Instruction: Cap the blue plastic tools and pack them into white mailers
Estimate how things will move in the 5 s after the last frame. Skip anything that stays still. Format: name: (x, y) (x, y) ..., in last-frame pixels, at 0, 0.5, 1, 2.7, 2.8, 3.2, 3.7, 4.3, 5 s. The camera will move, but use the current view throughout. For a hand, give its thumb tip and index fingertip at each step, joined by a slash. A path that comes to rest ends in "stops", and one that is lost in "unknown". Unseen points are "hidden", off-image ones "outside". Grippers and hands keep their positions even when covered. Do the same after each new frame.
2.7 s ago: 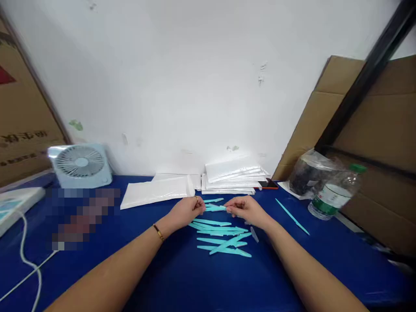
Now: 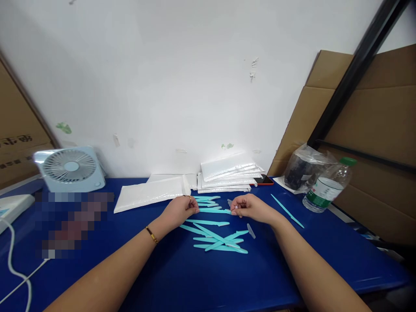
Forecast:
blue plastic tool: (212, 234) (212, 234) (212, 234) (215, 229) (213, 220) (204, 212) (207, 207) stops
clear plastic cap: (251, 231) (249, 229) (232, 215) hidden hidden hidden hidden hidden hidden
left hand: (199, 210)/(195, 212) (202, 221)/(201, 221) (200, 219)/(198, 218) (210, 225)/(208, 229) (208, 218)/(205, 223) (202, 206)/(200, 211) (202, 206)/(201, 211) (203, 205)/(202, 211) (204, 206)/(205, 210)
right hand: (232, 213)/(232, 214) (254, 235)/(249, 229) (234, 220)/(233, 218) unknown

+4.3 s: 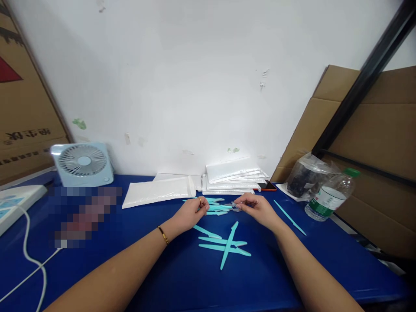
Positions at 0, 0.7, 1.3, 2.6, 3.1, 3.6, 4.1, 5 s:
blue plastic tool: (229, 245) (229, 245) (229, 245) (226, 229) (212, 211) (213, 207) hidden hidden
blue plastic tool: (222, 241) (222, 241) (222, 241) (222, 241) (222, 241) (222, 241) (222, 241) (219, 222)
left hand: (209, 206)/(207, 211) (211, 207)/(210, 211) (203, 223)/(201, 225) (227, 233)/(223, 231) (211, 212)/(211, 213) (211, 209)/(210, 210) (209, 209)/(211, 203) (211, 220)/(209, 225)
right hand: (237, 206)/(234, 204) (229, 206)/(227, 203) (240, 209)/(241, 210) (237, 203)/(237, 203) (239, 200)/(239, 198) (233, 199)/(237, 204) (232, 207)/(229, 207) (245, 223)/(242, 224)

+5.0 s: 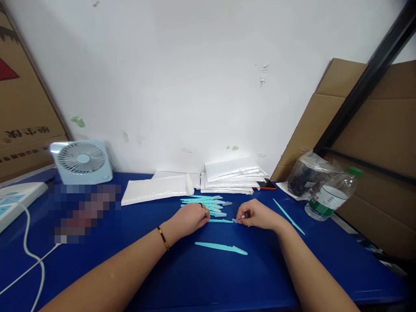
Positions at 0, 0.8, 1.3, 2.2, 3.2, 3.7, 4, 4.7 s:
bunch of capped blue tools: hidden hidden hidden (209, 208) (221, 216) (225, 201) (223, 214) (222, 218)
blue plastic tool: (221, 247) (220, 238) (213, 225) (211, 214) hidden hidden hidden hidden
left hand: (208, 218)/(206, 223) (214, 239)/(215, 238) (201, 225)/(202, 229) (205, 208)/(200, 216) (212, 223)/(214, 217) (231, 206)/(227, 207) (229, 220)/(225, 216) (216, 227)/(212, 223)
right hand: (242, 222)/(239, 223) (234, 207)/(235, 209) (243, 219)/(242, 218) (236, 212)/(234, 219) (226, 223)/(220, 214) (218, 194)/(217, 182) (219, 201)/(219, 207) (232, 227)/(228, 220)

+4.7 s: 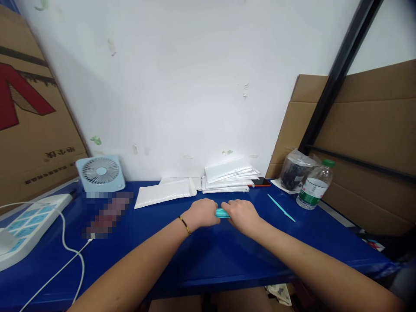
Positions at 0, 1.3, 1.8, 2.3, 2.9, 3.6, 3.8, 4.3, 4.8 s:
white bubble mailer: (166, 192) (194, 200) (198, 210) (201, 215) (203, 219) (202, 215) (202, 215) (198, 214) (194, 211)
bunch of capped blue tools: (222, 212) (228, 201) (228, 213) (233, 218) (232, 222) (229, 218) (228, 218) (225, 220) (224, 221)
left hand: (217, 219)/(213, 216) (191, 209)/(197, 192) (205, 220)/(209, 205) (187, 201)/(185, 191) (188, 217)/(183, 196) (187, 231)/(188, 202) (187, 231)/(189, 205) (182, 224)/(189, 209) (232, 263)/(232, 239)
right hand: (230, 218)/(227, 213) (237, 206)/(239, 204) (231, 224)/(216, 203) (254, 198)/(243, 196) (239, 224)/(237, 209) (236, 224)/(234, 220) (237, 226)/(234, 220) (231, 229)/(231, 225) (228, 232)/(223, 228)

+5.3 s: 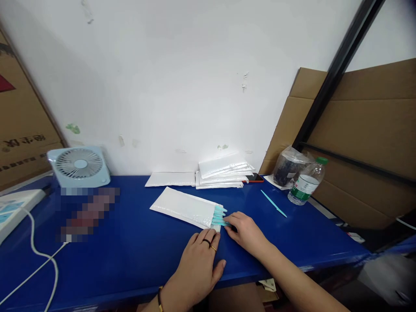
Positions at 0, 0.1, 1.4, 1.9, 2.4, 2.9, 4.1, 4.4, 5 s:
white bubble mailer: (187, 208) (185, 209) (182, 209) (179, 211) (179, 211) (180, 210) (206, 212) (206, 209) (202, 215)
bunch of capped blue tools: (218, 217) (218, 216) (215, 224) (214, 225) (213, 222) hidden hidden hidden hidden
left hand: (225, 261)/(224, 233) (225, 260)/(224, 233) (225, 265)/(224, 240) (224, 269)/(225, 245) (224, 268)/(224, 244) (224, 268)/(224, 245) (215, 272)/(217, 250) (216, 248)/(215, 236) (203, 236)/(202, 242)
right hand: (227, 226)/(221, 221) (228, 223)/(223, 222) (221, 217)/(215, 219) (215, 222)/(213, 218) (217, 228)/(202, 210) (211, 222)/(202, 208) (230, 236)/(220, 221) (230, 232)/(227, 232) (218, 252)/(212, 239)

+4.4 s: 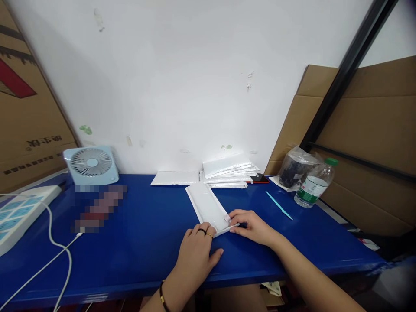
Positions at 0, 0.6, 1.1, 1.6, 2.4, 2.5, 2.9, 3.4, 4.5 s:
white bubble mailer: (209, 208) (206, 214) (197, 190) (173, 171) stops
white bubble mailer: (227, 165) (227, 165) (227, 165) (227, 165) (218, 155) (207, 160) (197, 193) (196, 173) (174, 169)
bunch of blue plastic tools: hidden hidden hidden hidden hidden hidden hidden (224, 205) (229, 214)
left hand: (219, 247)/(218, 236) (206, 235)/(205, 241) (174, 189)/(176, 192) (161, 181)/(164, 181) (181, 179)/(187, 183) (185, 174)/(199, 182) (175, 178)/(187, 177) (202, 171)/(198, 164) (194, 174)/(189, 162)
right hand: (232, 232)/(230, 233) (221, 252)/(215, 238) (223, 196)/(222, 197) (186, 166)/(192, 171) (233, 143)/(235, 143) (225, 154)/(224, 150) (216, 209)/(211, 211) (225, 189)/(219, 189) (238, 190)/(240, 199)

